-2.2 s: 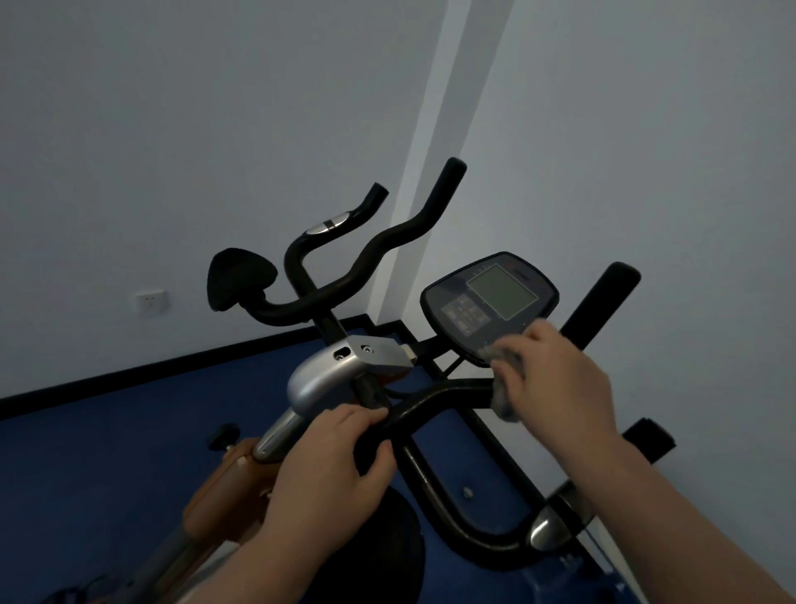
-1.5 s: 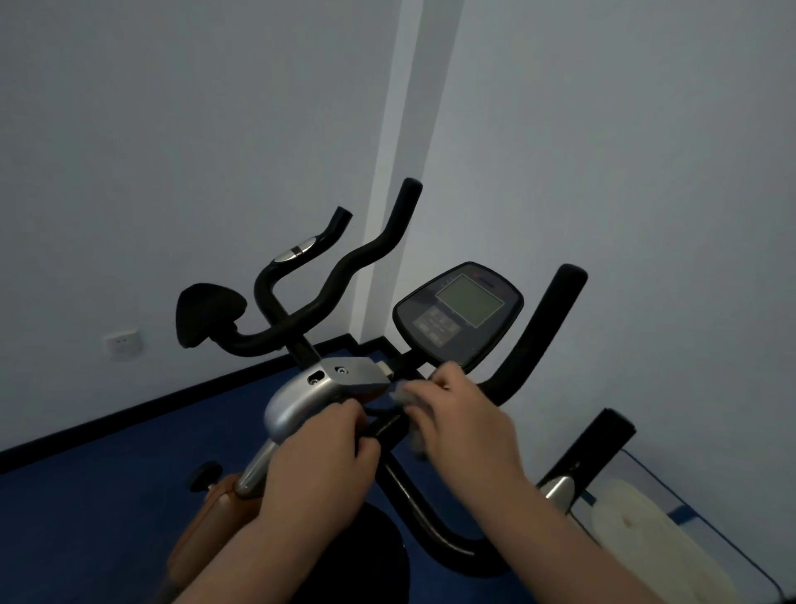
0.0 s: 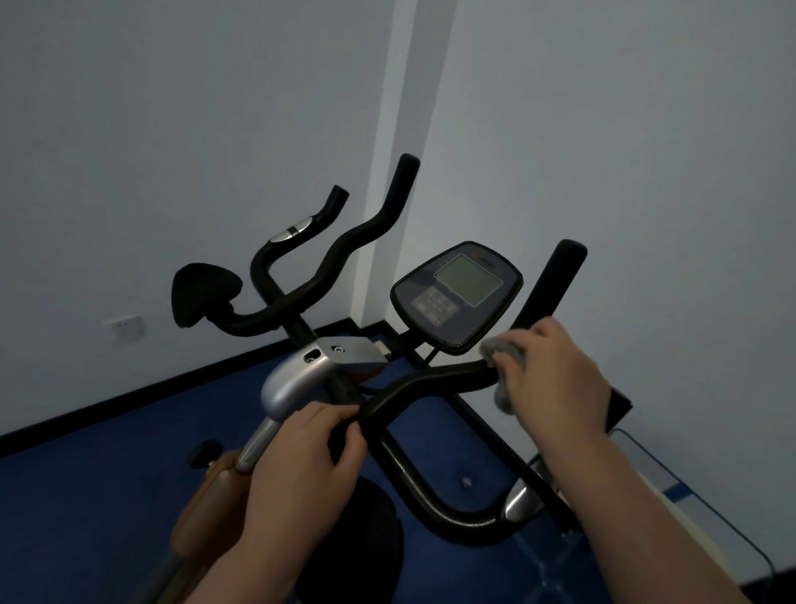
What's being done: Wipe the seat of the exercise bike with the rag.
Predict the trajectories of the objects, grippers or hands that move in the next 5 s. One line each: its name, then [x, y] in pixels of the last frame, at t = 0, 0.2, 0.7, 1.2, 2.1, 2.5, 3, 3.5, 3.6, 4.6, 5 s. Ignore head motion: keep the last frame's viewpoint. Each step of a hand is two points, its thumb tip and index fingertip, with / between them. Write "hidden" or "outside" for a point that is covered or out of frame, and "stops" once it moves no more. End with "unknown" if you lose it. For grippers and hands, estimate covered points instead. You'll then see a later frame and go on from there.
small gray rag: [500, 366] [380, 387] [395, 405] [455, 377] [525, 328] [577, 303] [553, 333] [562, 305] [551, 292] [552, 319] [579, 269]
left hand: [359, 425]/[368, 407] [354, 427]/[366, 412] [331, 437]/[352, 422] [348, 439]/[356, 424] [445, 389]/[453, 357] [496, 376]/[504, 351] [528, 356]/[523, 333] [527, 360]/[522, 332] [531, 364]/[514, 334] [538, 368]/[527, 337] [536, 368]/[524, 337]
right hand: [497, 342]/[493, 337] [374, 382]/[363, 368] [385, 404]/[376, 386] [446, 367]/[439, 349] [525, 321]/[510, 316] [592, 295]/[568, 292] [556, 336]/[540, 319] [566, 295]/[554, 283] [551, 290]/[549, 278] [543, 333]/[548, 306] [571, 288]/[583, 256]

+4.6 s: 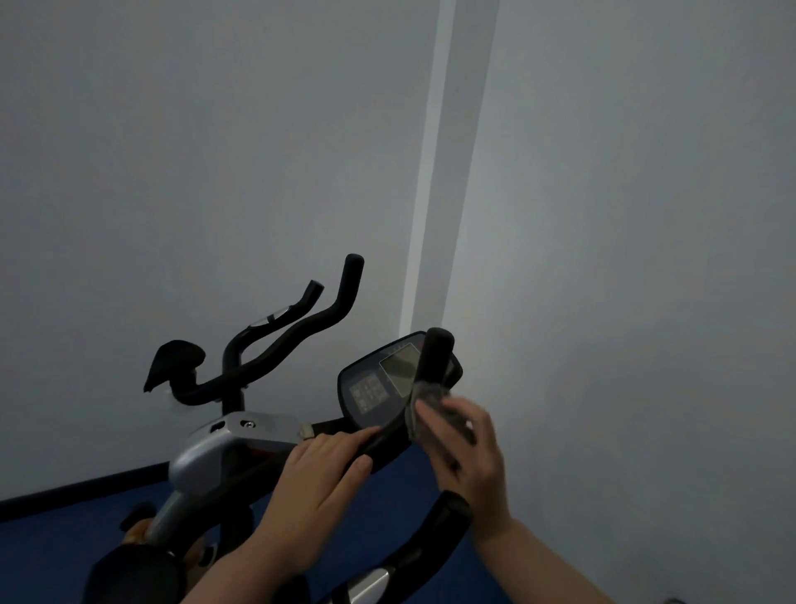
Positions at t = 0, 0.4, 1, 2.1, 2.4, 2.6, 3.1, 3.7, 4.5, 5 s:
small gray rag: [430, 411] [449, 358] [423, 406] [380, 419] [399, 409] [302, 454] [202, 485] [238, 445] [192, 483] [221, 472]
left hand: [368, 459]/[389, 427] [367, 459]/[389, 426] [370, 455]/[390, 426] [268, 509]/[277, 426] [213, 526]/[236, 455] [184, 530]/[204, 486] [130, 516]/[171, 500] [110, 521]/[180, 511] [123, 514]/[171, 514] [138, 502]/[167, 499]
right hand: [423, 426]/[422, 396] [443, 378]/[453, 345] [431, 413]/[420, 384] [367, 423]/[376, 396] [381, 412]/[393, 385] [287, 457]/[300, 432] [194, 488]/[200, 457] [226, 459]/[219, 429] [176, 494]/[168, 468] [211, 488]/[212, 446]

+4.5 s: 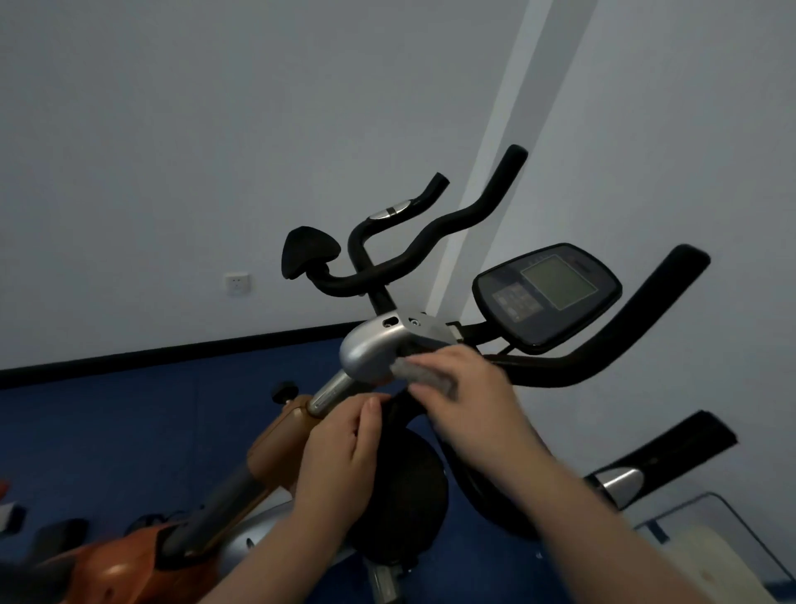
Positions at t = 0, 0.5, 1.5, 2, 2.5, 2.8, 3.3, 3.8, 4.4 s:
small gray rag: [423, 376] [452, 369] [438, 349] [405, 381] [476, 379] [569, 338] [533, 350] [551, 353] [688, 296]
left hand: [372, 399]/[399, 401] [381, 390]/[398, 388] [360, 407]/[395, 396] [363, 404]/[394, 402] [454, 327]/[475, 326] [434, 317]/[466, 344] [449, 330]/[480, 354] [454, 325]/[480, 342] [561, 298]/[584, 318]
right hand: [408, 384]/[395, 360] [440, 382]/[437, 344] [439, 352]/[443, 332] [401, 386]/[398, 359] [475, 390]/[468, 356] [574, 350]/[580, 325] [530, 367]/[540, 330] [558, 381]/[548, 340] [675, 292]/[670, 272]

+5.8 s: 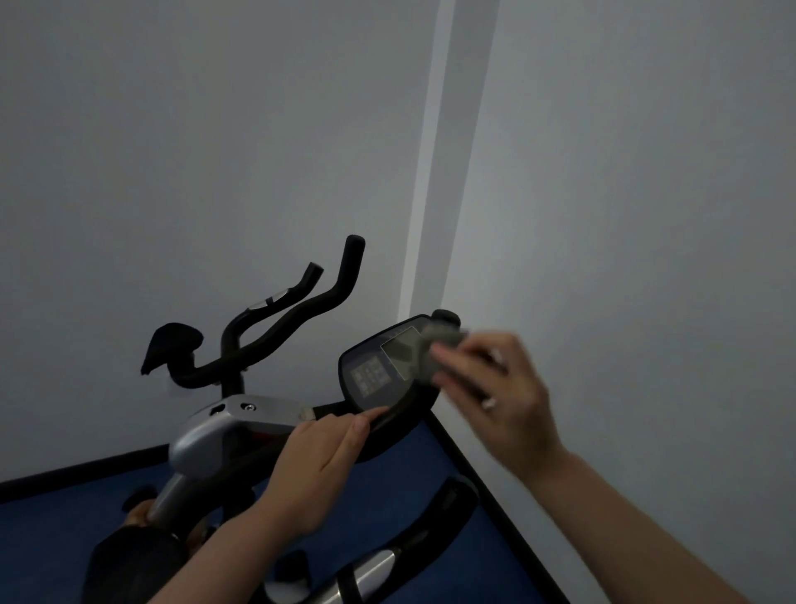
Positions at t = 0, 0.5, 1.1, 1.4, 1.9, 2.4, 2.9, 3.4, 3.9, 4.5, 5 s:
small gray rag: [442, 351] [428, 343] [412, 310] [383, 394] [370, 397] [302, 427] [271, 452] [261, 418] [271, 414] [239, 529] [220, 499]
left hand: [360, 421]/[398, 408] [362, 415]/[397, 404] [355, 440]/[388, 400] [327, 453]/[370, 404] [295, 464]/[322, 404] [234, 469]/[261, 414] [177, 506]/[187, 480] [133, 513]/[171, 489] [124, 504]/[157, 491] [181, 514]/[196, 480] [178, 517]/[203, 489]
right hand: [443, 366]/[442, 335] [421, 356]/[418, 324] [429, 326]/[423, 312] [396, 399]/[393, 387] [374, 385]/[374, 372] [298, 417]/[307, 398] [263, 452]/[266, 431] [253, 427]/[251, 394] [265, 420]/[263, 394] [240, 525]/[238, 503] [231, 487]/[230, 486]

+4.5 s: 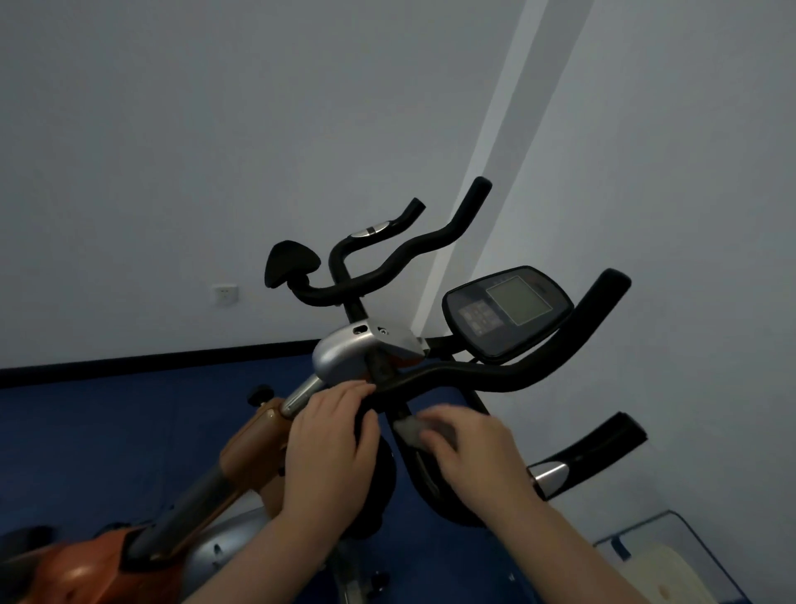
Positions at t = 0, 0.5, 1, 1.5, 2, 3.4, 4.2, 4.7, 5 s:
small gray rag: [418, 431] [400, 405] [550, 429] [533, 453] [619, 435] [556, 433] [426, 439] [419, 471] [435, 485]
left hand: [370, 412]/[377, 387] [370, 415]/[381, 395] [465, 463]/[474, 449] [499, 485]/[495, 486] [512, 513]/[527, 484] [509, 500]/[484, 473] [359, 412]/[370, 391] [358, 413]/[375, 398] [394, 434]/[407, 419]
right hand: [421, 428]/[412, 410] [406, 397]/[409, 396] [550, 456]/[545, 433] [531, 463]/[543, 441] [610, 432]/[635, 420] [568, 440]/[564, 413] [429, 443]/[424, 431] [430, 504]/[413, 464] [436, 508]/[447, 469]

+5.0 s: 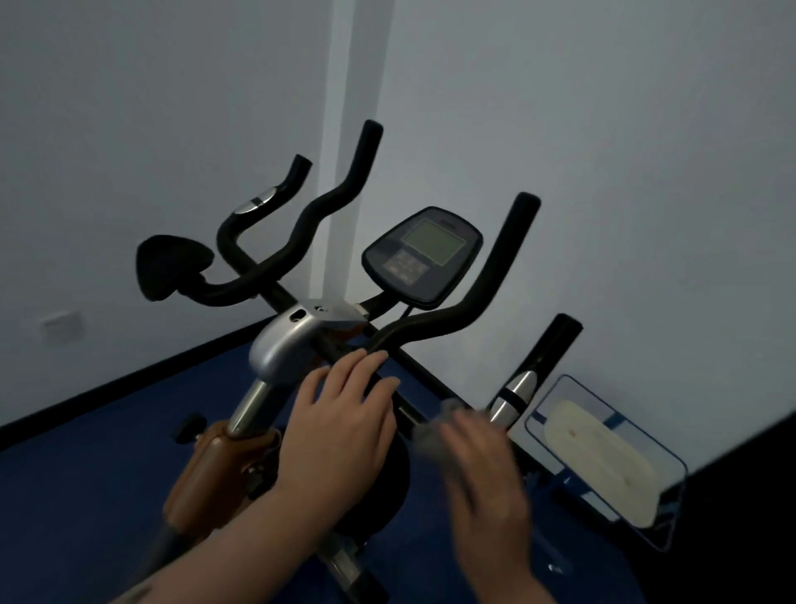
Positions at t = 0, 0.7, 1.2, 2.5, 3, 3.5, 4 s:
small gray rag: [438, 436] [524, 351] [505, 349] [410, 416] [460, 426] [543, 358] [558, 340]
left hand: [385, 407]/[388, 388] [385, 409]/[386, 391] [384, 409]/[384, 393] [369, 406]/[375, 382] [385, 405]/[398, 398] [433, 400]/[449, 401] [427, 400]/[445, 401]
right hand: [446, 454]/[444, 418] [546, 355]/[540, 333] [519, 356]/[520, 344] [413, 419]/[399, 402] [484, 435]/[467, 403] [546, 367]/[579, 347] [558, 349]/[555, 339]

